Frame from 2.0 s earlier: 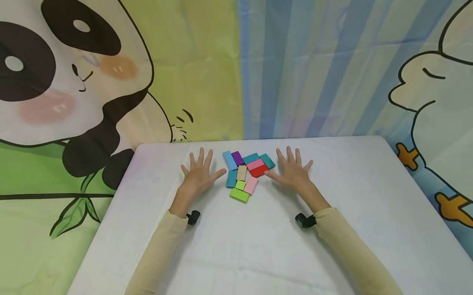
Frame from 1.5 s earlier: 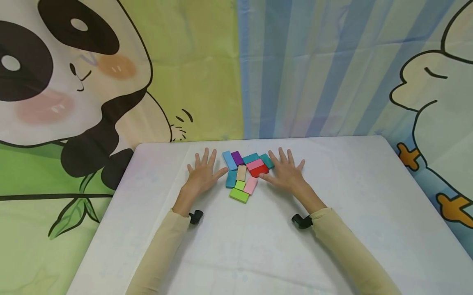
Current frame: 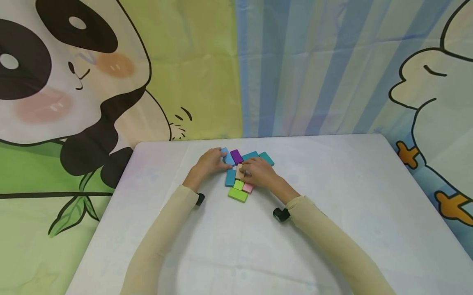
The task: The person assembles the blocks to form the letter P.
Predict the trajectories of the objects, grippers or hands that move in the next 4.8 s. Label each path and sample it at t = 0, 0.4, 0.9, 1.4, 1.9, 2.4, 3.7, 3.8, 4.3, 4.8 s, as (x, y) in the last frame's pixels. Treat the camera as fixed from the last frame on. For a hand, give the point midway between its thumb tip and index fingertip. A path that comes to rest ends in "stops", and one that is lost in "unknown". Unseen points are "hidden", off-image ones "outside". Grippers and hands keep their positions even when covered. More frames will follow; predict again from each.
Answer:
long light blue block: (228, 157) (228, 157) (217, 165) (202, 185) (177, 209) (164, 222) stops
natural wood block: (239, 171) (239, 171) (240, 171) (233, 167) (204, 182) (180, 189) (171, 195) stops
left hand: (228, 161) (228, 163) (216, 169) (199, 186) (175, 209) (164, 210) (159, 221) (159, 221) (160, 217) (162, 210)
right hand: (238, 176) (239, 176) (239, 177) (229, 169) (200, 183) (175, 190) (168, 196) (168, 196) (168, 196) (177, 184)

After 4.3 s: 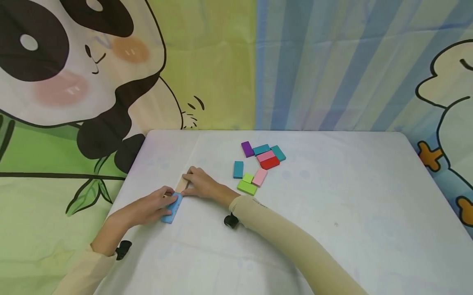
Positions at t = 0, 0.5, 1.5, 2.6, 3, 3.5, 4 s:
teal blue block: (238, 170) (238, 170) (238, 170) (188, 170) stops
left hand: (171, 206) (173, 199) (175, 197) (175, 198) (175, 196) (175, 193) (177, 192)
right hand: (179, 185) (188, 174) (237, 175) (184, 171) (185, 173) (188, 174) (201, 169)

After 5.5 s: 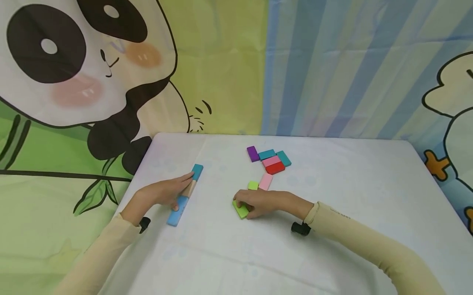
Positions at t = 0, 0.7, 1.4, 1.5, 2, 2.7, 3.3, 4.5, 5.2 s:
long lime green block: (241, 209) (202, 158) stops
light pink block: (265, 182) (265, 182) (265, 182) (265, 182) (265, 182) (263, 184) (263, 185) (209, 143) (206, 147)
right hand: (241, 214) (197, 160) (199, 160) (199, 160) (214, 157) (261, 188) (261, 189) (205, 145) (204, 147)

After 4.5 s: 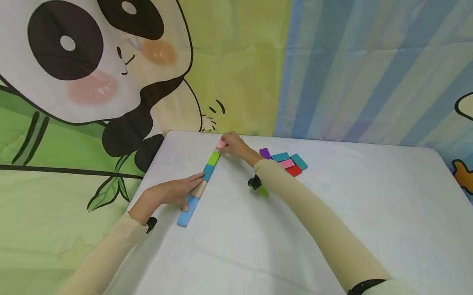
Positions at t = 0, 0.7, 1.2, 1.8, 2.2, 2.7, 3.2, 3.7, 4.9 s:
teal green block: (299, 161) (299, 161) (299, 161) (300, 162) (299, 162) (300, 162) (300, 158) (287, 151) (231, 149)
right hand: (217, 145) (215, 148) (218, 146) (297, 162) (297, 166) (297, 167) (297, 161) (283, 153) (228, 150)

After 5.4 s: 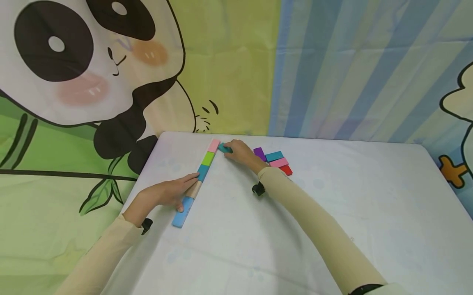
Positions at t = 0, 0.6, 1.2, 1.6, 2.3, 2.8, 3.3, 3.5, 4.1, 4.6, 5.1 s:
purple block: (260, 153) (260, 153) (260, 154) (250, 154) (236, 158) stops
teal blue block: (274, 156) (274, 156) (274, 156) (274, 156) (274, 156) (274, 156) (272, 155) (278, 156) (274, 158) (268, 159) (250, 174)
right hand: (222, 150) (250, 143) (256, 156) (249, 156) (234, 162) (233, 162) (264, 155) (272, 156) (272, 154) (262, 160) (244, 174)

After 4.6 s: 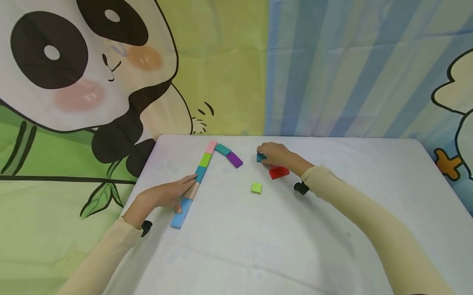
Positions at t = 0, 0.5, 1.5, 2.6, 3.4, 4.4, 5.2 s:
teal blue block: (262, 157) (244, 173) stops
rose pink block: (275, 163) (275, 163) (275, 163) (274, 164) (243, 192) (236, 185) (237, 185)
red block: (279, 172) (279, 172) (279, 172) (279, 172) (279, 172) hidden (269, 169)
right hand: (258, 159) (240, 174) (242, 162) (275, 166) (241, 190) (239, 179) (268, 175)

